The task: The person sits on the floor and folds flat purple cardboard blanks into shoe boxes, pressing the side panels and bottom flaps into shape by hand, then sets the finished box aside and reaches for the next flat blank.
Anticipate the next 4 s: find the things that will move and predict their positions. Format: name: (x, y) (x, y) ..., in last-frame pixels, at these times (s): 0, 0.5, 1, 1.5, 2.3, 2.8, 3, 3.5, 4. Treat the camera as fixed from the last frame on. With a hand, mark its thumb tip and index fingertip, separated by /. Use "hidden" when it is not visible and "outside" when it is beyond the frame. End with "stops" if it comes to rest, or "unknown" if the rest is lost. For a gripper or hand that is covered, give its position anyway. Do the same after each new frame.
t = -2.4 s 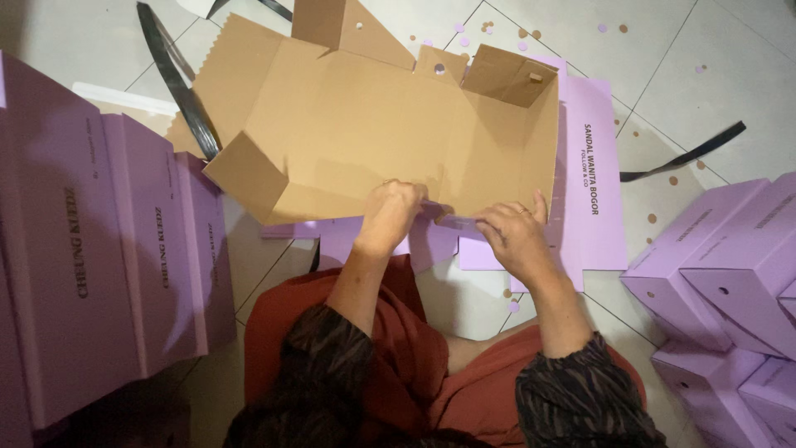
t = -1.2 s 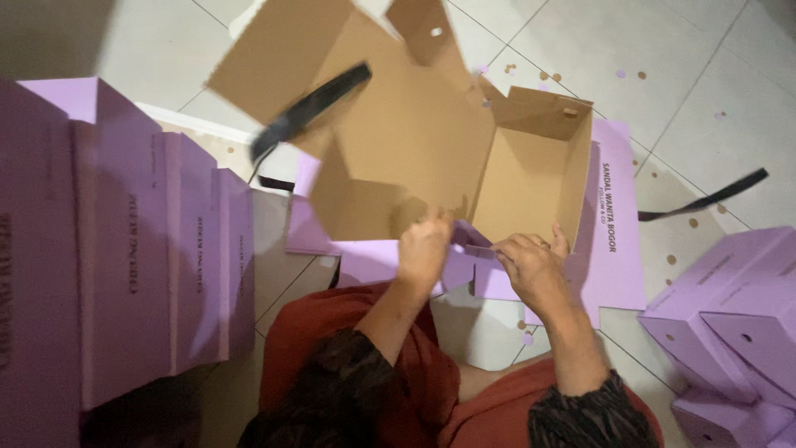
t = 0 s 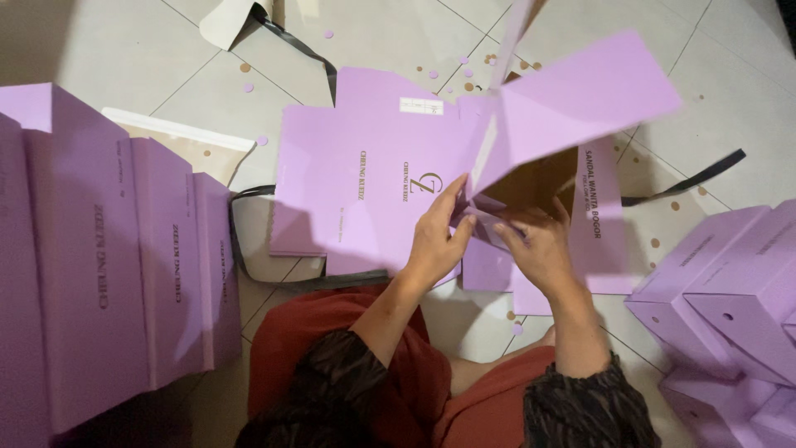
purple cardboard shoe box: (529, 162) (533, 184) (515, 166) (526, 176) (538, 179) (549, 181) (550, 182) (557, 190) (566, 204)
left hand: (470, 218)/(462, 174) (453, 219)/(453, 185) (450, 230)/(443, 223) (428, 224)/(446, 236) (452, 239)/(442, 245) (446, 236)/(445, 245) (446, 237)/(445, 248) (448, 232)/(446, 247) (451, 230)/(447, 243)
right hand: (496, 225)/(496, 215) (466, 233)/(479, 214) (453, 245)/(449, 235) (452, 230)/(452, 236) (458, 241)/(458, 229) (459, 232)/(458, 241) (462, 232)/(460, 239) (463, 228)/(458, 231) (468, 233)/(461, 232)

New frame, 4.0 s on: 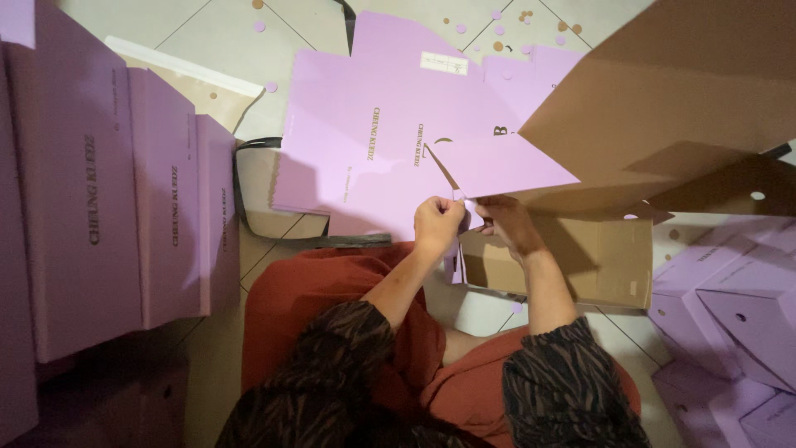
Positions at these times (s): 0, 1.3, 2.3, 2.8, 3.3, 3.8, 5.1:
purple cardboard shoe box: (585, 187) (590, 195) (588, 213) (589, 212) (588, 218) (581, 211) (578, 207)
left hand: (461, 203)/(455, 215) (466, 208)/(461, 218) (470, 212)/(473, 214) (469, 207)/(470, 203) (467, 213)/(463, 222) (473, 207)/(472, 197) (472, 224)/(468, 214)
right hand: (478, 207)/(471, 205) (483, 212)/(484, 213) (496, 210)/(489, 212) (507, 211)/(499, 210) (511, 211)/(505, 209) (485, 217)/(480, 212) (487, 229)/(482, 218)

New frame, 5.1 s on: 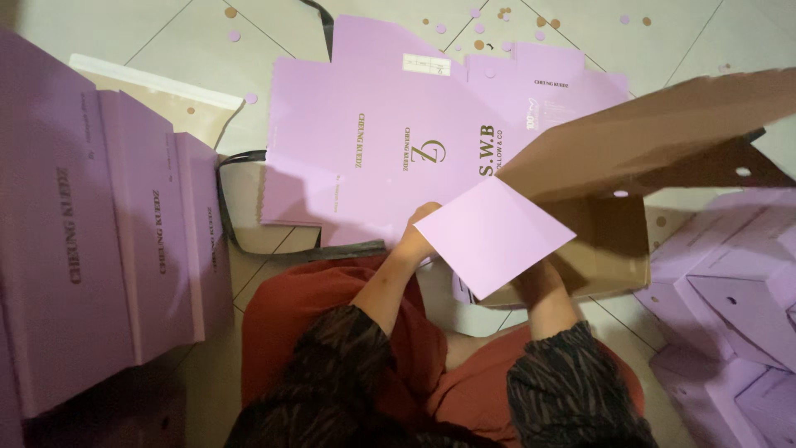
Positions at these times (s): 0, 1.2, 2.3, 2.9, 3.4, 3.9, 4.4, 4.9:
purple cardboard shoe box: (566, 199) (560, 204) (539, 197) (532, 206) (532, 205) (488, 147) (472, 132) (419, 110)
left hand: (463, 222)/(459, 212) (457, 221)/(453, 204) (434, 213)/(430, 201) (425, 217)/(421, 211) (431, 223)/(424, 209) (398, 201)/(395, 214) (390, 183)/(383, 168) (488, 245)/(496, 200)
right hand: (478, 226)/(473, 215) (466, 224)/(461, 207) (435, 218)/(427, 214) (429, 234)/(425, 230) (437, 232)/(432, 228) (577, 194)/(597, 176) (593, 210)/(598, 186) (517, 207)/(517, 194)

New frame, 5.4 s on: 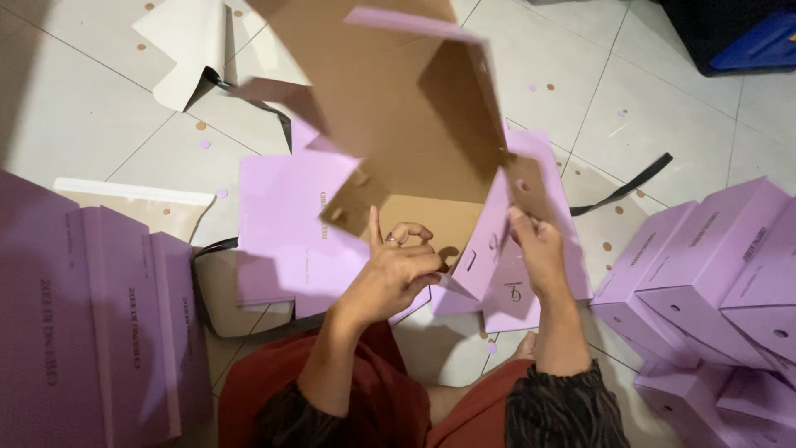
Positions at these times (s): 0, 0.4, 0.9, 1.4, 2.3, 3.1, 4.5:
purple cardboard shoe box: (417, 180) (426, 192) (441, 233) (443, 232) (435, 223) (436, 235) (445, 225)
left hand: (435, 277)/(435, 275) (410, 270)/(412, 248) (396, 320)/(411, 295) (368, 322)/(391, 291) (409, 296)/(418, 268) (377, 310)/(390, 269) (386, 315)/(414, 251)
right hand: (516, 211)/(508, 207) (501, 248)/(513, 205) (518, 362)/(499, 275) (505, 309)/(535, 287) (505, 259)/(567, 198) (489, 345)/(507, 284) (474, 353)/(544, 218)

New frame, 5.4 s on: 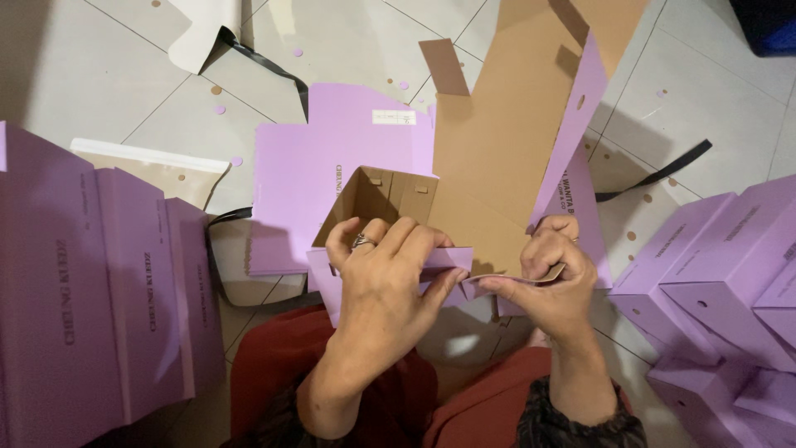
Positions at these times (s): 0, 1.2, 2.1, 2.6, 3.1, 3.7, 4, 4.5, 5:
purple cardboard shoe box: (466, 205) (462, 212) (451, 214) (444, 209) (438, 202) (404, 156) (398, 159) (407, 161) (412, 163)
left hand: (460, 272)/(442, 245) (450, 293)/(465, 273) (455, 313)/(470, 263) (453, 308)/(477, 254) (455, 285)/(460, 262) (441, 257)/(435, 246) (433, 248)/(433, 241) (434, 248)/(430, 245) (436, 249)/(425, 254)
right hand: (483, 280)/(535, 276) (527, 282)/(503, 261) (493, 291)/(482, 290) (497, 300)/(483, 297) (481, 259)/(494, 259) (451, 251)/(455, 227) (447, 248)/(447, 232) (443, 253)/(449, 242) (437, 259)/(439, 261)

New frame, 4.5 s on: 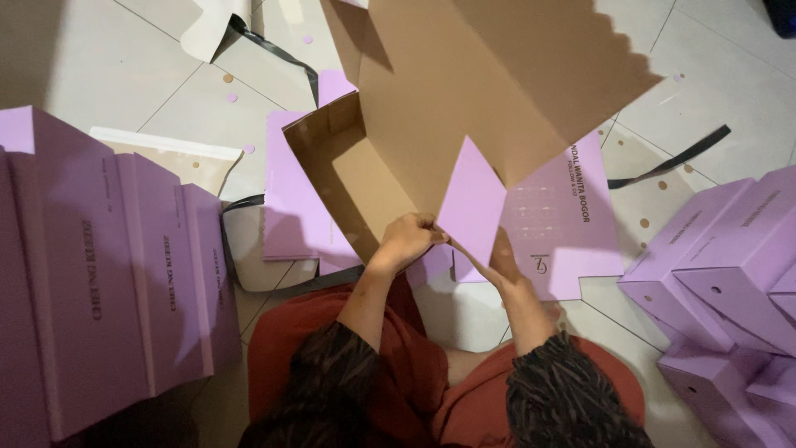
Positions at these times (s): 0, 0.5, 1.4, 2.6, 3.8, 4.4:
purple cardboard shoe box: (417, 149) (422, 151) (428, 158) (425, 164) (421, 172) (420, 171)
right hand: (453, 241)/(458, 230) (446, 247)/(448, 249) (458, 257)/(455, 257) (460, 261)/(455, 262) (471, 250)/(461, 247) (467, 245)/(458, 240)

